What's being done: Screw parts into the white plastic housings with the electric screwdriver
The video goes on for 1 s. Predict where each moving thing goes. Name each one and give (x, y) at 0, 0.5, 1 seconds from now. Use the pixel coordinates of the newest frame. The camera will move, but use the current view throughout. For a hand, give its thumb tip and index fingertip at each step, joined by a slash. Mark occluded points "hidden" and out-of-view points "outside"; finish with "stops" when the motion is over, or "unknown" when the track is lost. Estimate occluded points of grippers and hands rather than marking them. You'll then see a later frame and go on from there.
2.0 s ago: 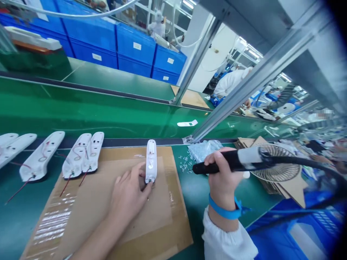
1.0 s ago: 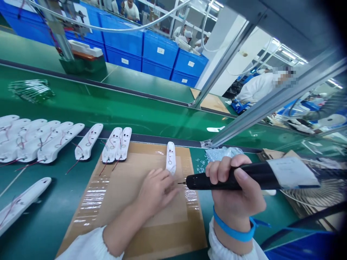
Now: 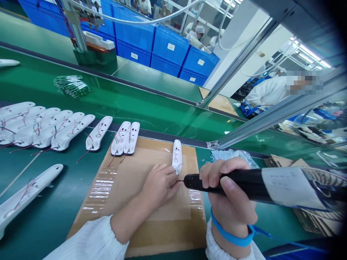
black electric screwdriver: (249, 183) (220, 160) (201, 154)
left hand: (176, 179)/(174, 187) (171, 175)/(174, 157) (172, 175)/(175, 161)
right hand: (221, 174)/(222, 175) (193, 152)/(198, 154) (179, 150)/(186, 152)

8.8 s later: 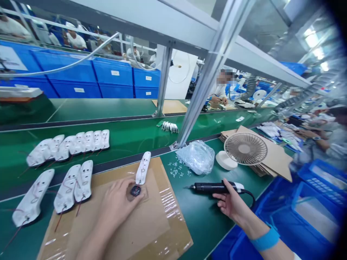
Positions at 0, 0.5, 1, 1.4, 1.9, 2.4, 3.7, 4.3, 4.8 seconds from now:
black electric screwdriver: (217, 188) (218, 195) (218, 195) (218, 195) (218, 195) (218, 195) (218, 195) (218, 195) (232, 212)
white plastic housing with wires: (143, 168) (143, 168) (144, 168) (142, 168) (140, 169) (140, 167) (145, 176) (139, 174) (141, 174)
small black round support block: (135, 191) (136, 189) (135, 190) (135, 185) (136, 184) (137, 183) hidden hidden (135, 200)
left hand: (138, 194)/(135, 184) (137, 192)/(138, 187) (137, 194)/(138, 189) (136, 186)/(138, 176) (139, 188)/(139, 176) (140, 188)/(141, 176) (139, 191)/(139, 191) (140, 193)/(139, 198) (140, 192)/(139, 199)
right hand: (220, 178)/(218, 187) (205, 195)/(214, 211) (140, 176)/(144, 175) (144, 169)/(147, 178) (139, 176)/(142, 181) (141, 176)/(142, 180) unknown

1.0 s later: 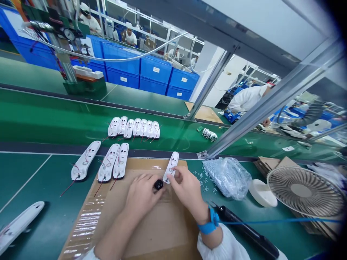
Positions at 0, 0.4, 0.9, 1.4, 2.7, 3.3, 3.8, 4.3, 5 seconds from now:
black electric screwdriver: (249, 233) (249, 233) (249, 233) (249, 233) (249, 233) (249, 233) outside (346, 251) (251, 195)
white plastic housing with wires: (171, 167) (170, 165) (169, 166) (169, 164) (169, 174) (164, 170) (165, 171) (166, 171) (167, 174)
small black round support block: (158, 185) (162, 180) (164, 180) (165, 180) hidden hidden (157, 194) (158, 194) (162, 198)
left hand: (159, 189)/(161, 185) (163, 182)/(166, 173) (166, 185)/(169, 174) (167, 186)/(169, 174) (163, 188)/(162, 187) (164, 190)/(160, 194) (164, 189)/(160, 195) (163, 190)/(161, 195) (168, 191)/(167, 196)
right hand: (170, 174)/(172, 174) (177, 169)/(173, 177) (171, 174)/(169, 179) (172, 175)/(169, 179) unknown

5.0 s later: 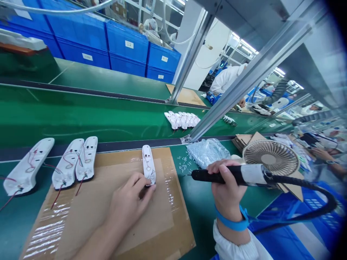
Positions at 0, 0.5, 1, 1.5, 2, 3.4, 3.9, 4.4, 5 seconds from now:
black electric screwdriver: (230, 175) (221, 188) (222, 185) (193, 179) (185, 173) (238, 173) (228, 192) (210, 197) (162, 169)
small black round support block: (144, 191) (144, 187) (144, 182) (146, 184) (146, 183) (141, 186) hidden hidden hidden
left hand: (149, 183)/(149, 188) (156, 191)/(157, 194) (149, 186)/(147, 172) (148, 187)/(150, 171) (148, 188)/(149, 172) (147, 181)/(144, 172) (159, 193)/(162, 190) (154, 190)/(153, 183) (148, 187)/(149, 168)
right hand: (220, 165)/(222, 168) (207, 183)/(206, 183) (201, 176)/(203, 177) (174, 173)/(178, 175) (163, 168)/(168, 171) (241, 165)/(235, 165) (245, 190)/(215, 180) (236, 198)/(203, 182) (138, 169)/(142, 171)

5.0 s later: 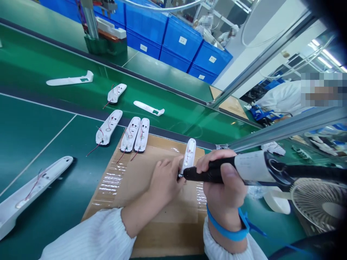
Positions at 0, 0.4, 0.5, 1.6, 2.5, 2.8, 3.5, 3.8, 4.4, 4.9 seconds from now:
black electric screwdriver: (230, 169) (228, 168) (228, 168) (221, 162) (325, 182) outside (280, 150) (251, 146) (269, 152) (275, 158)
white plastic housing with wires: (189, 157) (189, 156) (189, 156) (191, 155) (67, 109) stops
white plastic housing with wires: (117, 92) (117, 92) (117, 92) (117, 92) (117, 92) (192, 111) (203, 155) (197, 155) stops
left hand: (179, 177)/(184, 160) (180, 177)/(184, 162) (180, 177)/(184, 162) (179, 177)/(182, 163) (119, 102)/(117, 99) (172, 121)/(165, 120) (182, 170)/(177, 173) (182, 171)/(178, 175) (187, 173)/(184, 175) (192, 173)/(188, 178)
right hand: (220, 161)/(211, 163) (218, 159)/(210, 162) (218, 159)/(210, 161) (202, 153)/(208, 156) unknown

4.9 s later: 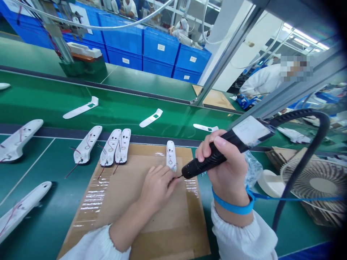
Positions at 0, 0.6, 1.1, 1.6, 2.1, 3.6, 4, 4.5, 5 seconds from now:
black electric screwdriver: (228, 148) (214, 156) (202, 160) (199, 159) (196, 159) (238, 142) (236, 158) (241, 162) (191, 160)
left hand: (177, 175)/(174, 180) (167, 176)/(167, 163) (168, 179)/(169, 166) (167, 180)/(169, 166) (168, 180)/(168, 167) (169, 170)/(167, 166) (177, 177)/(176, 182) (172, 179)/(169, 166) (169, 180)/(169, 160)
right hand: (212, 138)/(212, 143) (198, 150)/(200, 154) (182, 154)/(185, 159) (180, 154)/(184, 158) (176, 156)/(185, 157) (230, 128)/(230, 136) (217, 150)/(218, 155) (221, 155)/(221, 160) (167, 157)/(173, 160)

